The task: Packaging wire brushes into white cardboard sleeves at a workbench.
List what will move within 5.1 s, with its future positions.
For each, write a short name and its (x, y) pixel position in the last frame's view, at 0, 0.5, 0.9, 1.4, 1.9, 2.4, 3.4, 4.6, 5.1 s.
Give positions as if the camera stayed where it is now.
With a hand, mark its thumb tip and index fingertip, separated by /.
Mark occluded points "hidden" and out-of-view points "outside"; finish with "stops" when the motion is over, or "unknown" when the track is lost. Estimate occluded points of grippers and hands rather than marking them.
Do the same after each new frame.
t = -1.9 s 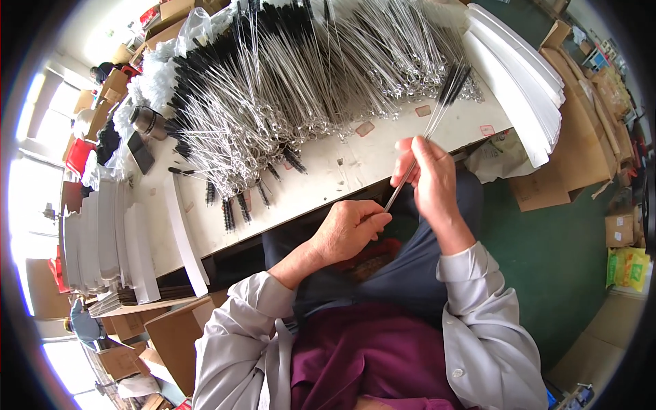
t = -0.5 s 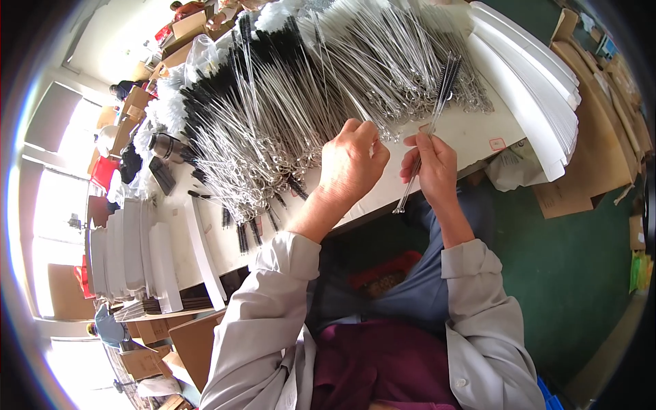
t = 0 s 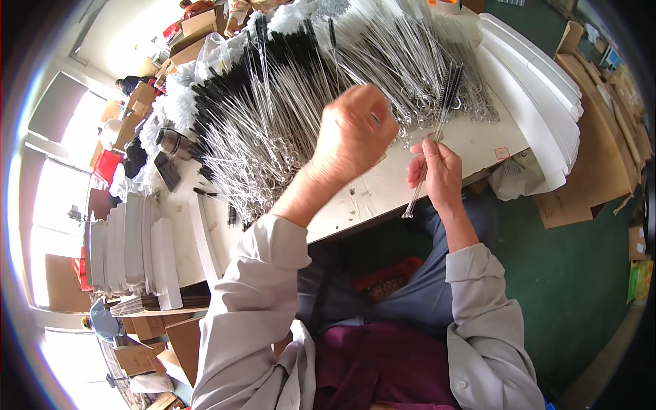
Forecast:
bunch of black-bristled wire brushes: (435, 138) (408, 108) (397, 102) (393, 111) (331, 164) (336, 223) (345, 232) (312, 289) (318, 284)
bunch of white-bristled wire brushes: (348, 77) (360, 87) (357, 91) (294, 109) (300, 210) (325, 230) hidden hidden hidden
long white cardboard sleeve: (202, 244) (202, 244) (202, 244) (202, 244) (202, 244) (202, 244) (199, 256) (193, 256) (196, 260)
left hand: (381, 116)/(381, 109) (390, 143)/(391, 135) (389, 164)/(389, 159) (204, 101)/(214, 100) (218, 127)/(233, 132) (255, 174)/(253, 175) (214, 228)/(196, 235) (190, 232)/(198, 216) (196, 239)/(208, 224)
right hand: (428, 139)/(413, 151) (404, 102)/(390, 116) (387, 100)/(377, 112) (386, 99)/(376, 111) (328, 164)/(320, 195) (339, 232)/(336, 248) (345, 240)/(353, 254) (318, 293)/(337, 307) (325, 286)/(341, 307)

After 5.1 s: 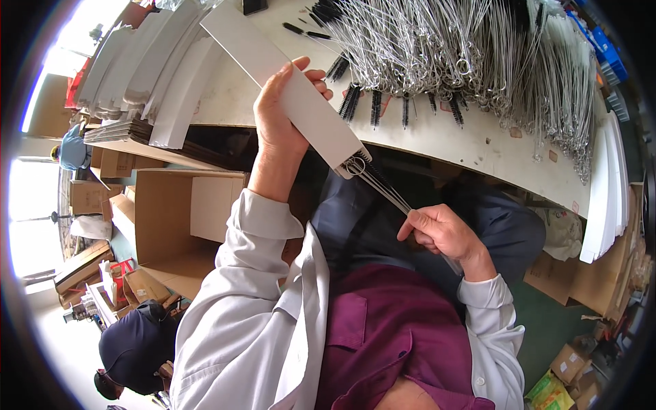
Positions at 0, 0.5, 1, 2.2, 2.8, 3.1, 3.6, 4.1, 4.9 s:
bunch of black-bristled wire brushes: (398, 202) (406, 187) hidden (442, 206) (430, 208) (431, 197) hidden hidden hidden
long white cardboard sleeve: (287, 87) (329, 120) (351, 134) (373, 205) (372, 213) (377, 213) (396, 217) (404, 218) (408, 222)
left hand: (288, 65)/(309, 60) (320, 101)/(347, 107) (339, 133)/(366, 136) (393, 214)/(397, 187) (401, 222)/(404, 193) (409, 227)/(399, 194) (415, 233)/(406, 194) (415, 236)/(415, 193) (412, 234)/(411, 205)
right hand: (410, 210)/(404, 239) (387, 196)/(390, 177) (388, 210)/(403, 172) (462, 185)/(452, 185) (438, 187)/(429, 178) (440, 198)/(442, 177) (432, 218)/(423, 206) (423, 218)/(430, 199) (421, 218)/(421, 210)

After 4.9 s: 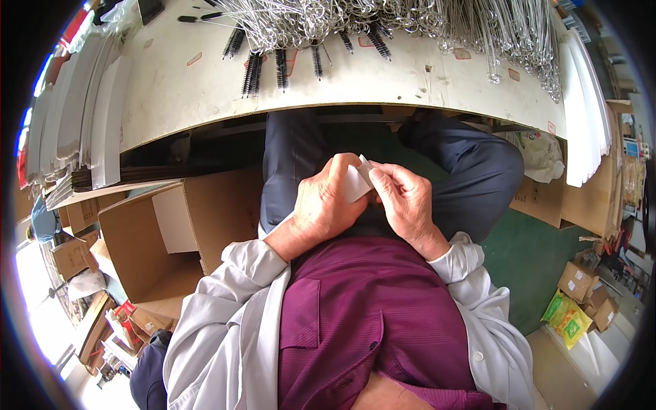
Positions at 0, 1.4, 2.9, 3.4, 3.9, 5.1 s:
long white cardboard sleeve: (348, 187) (338, 183) (338, 182) (334, 180) (319, 182) (113, 92)
left hand: (367, 193)/(356, 162) (360, 187)/(340, 150) (361, 189)/(343, 162) (350, 187)/(335, 156) (347, 197)/(327, 159) (135, 103)/(126, 90)
right hand: (371, 174)/(369, 164) (354, 182)/(351, 164) (358, 165)/(360, 171) (343, 190)/(344, 159) (369, 154)/(366, 134) (378, 86)/(380, 84)

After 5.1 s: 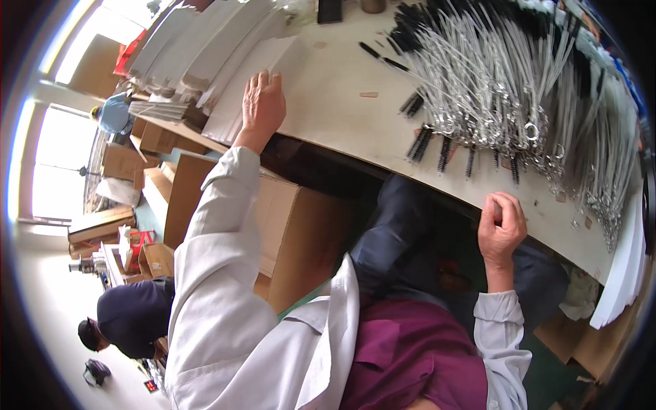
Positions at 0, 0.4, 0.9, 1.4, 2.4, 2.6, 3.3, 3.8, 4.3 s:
long white cardboard sleeve: (269, 70) (261, 91) stops
long white cardboard sleeve: hidden hidden (619, 255) (620, 255) (495, 234) (476, 234) (455, 212) (440, 216) (447, 220)
left hand: (278, 91)/(275, 74) (344, 109)/(343, 96) (352, 105)/(349, 95) (352, 107)/(349, 97) (473, 266)/(513, 238) (473, 256)/(514, 225) (464, 231)/(494, 205) (457, 232)/(488, 206) (459, 240)/(489, 217)
right hand: (492, 197)/(494, 197) (517, 234)/(522, 233) (592, 295)/(610, 293) (595, 293)/(612, 289) (509, 283)/(533, 252) (497, 276)/(516, 245) (502, 251)/(525, 235) (502, 246)/(501, 236) (511, 248)/(497, 247)

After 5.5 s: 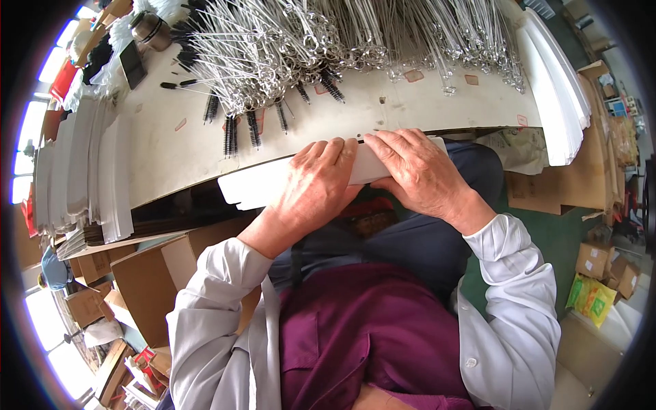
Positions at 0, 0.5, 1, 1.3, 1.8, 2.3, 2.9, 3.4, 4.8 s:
long white cardboard sleeve: (333, 167) (351, 131) (345, 130) (349, 134) (344, 139) (341, 139) (346, 141) (338, 183) (335, 212)
left hand: (352, 186)/(352, 140) (346, 153)/(341, 110) (348, 146)/(342, 108) (332, 158)/(334, 119) (292, 174)/(299, 134) (278, 176)/(284, 141) (275, 174)/(279, 137) (342, 200)/(330, 161) (347, 224)/(339, 189)
right hand: (380, 178)/(373, 136) (392, 139)/(384, 104) (396, 137)/(381, 104) (395, 142)/(383, 111) (395, 142)/(383, 106) (409, 136)/(400, 100) (418, 137)/(410, 110) (361, 181)/(343, 157) (344, 213)/(345, 213)

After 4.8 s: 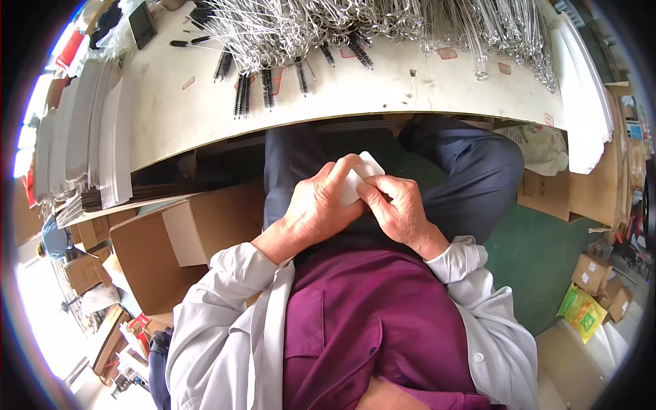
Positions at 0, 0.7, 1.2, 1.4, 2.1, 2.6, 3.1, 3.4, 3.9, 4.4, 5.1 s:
long white cardboard sleeve: (351, 184) (347, 191) (348, 194) (349, 194) (347, 193) (344, 194) (312, 193) (187, 165) (181, 135) stops
left hand: (361, 198)/(357, 161) (363, 200)/(351, 168) (363, 200)/(346, 167) (365, 201)/(349, 176) (361, 200)/(347, 173) (358, 202)/(346, 174) (318, 209)/(300, 179) (199, 124)/(177, 130) (209, 51)/(198, 52) (286, 49)/(280, 32) (252, 3)/(248, 5)
right hand: (360, 187)/(361, 187) (362, 186)/(361, 170) (358, 184)/(359, 180) (363, 181)/(363, 182) (361, 184)/(362, 180) (350, 202)/(352, 169) (364, 167)/(362, 146) (374, 147)/(370, 137) (396, 138)/(393, 131) (382, 144)/(378, 137) (372, 127)/(371, 120)

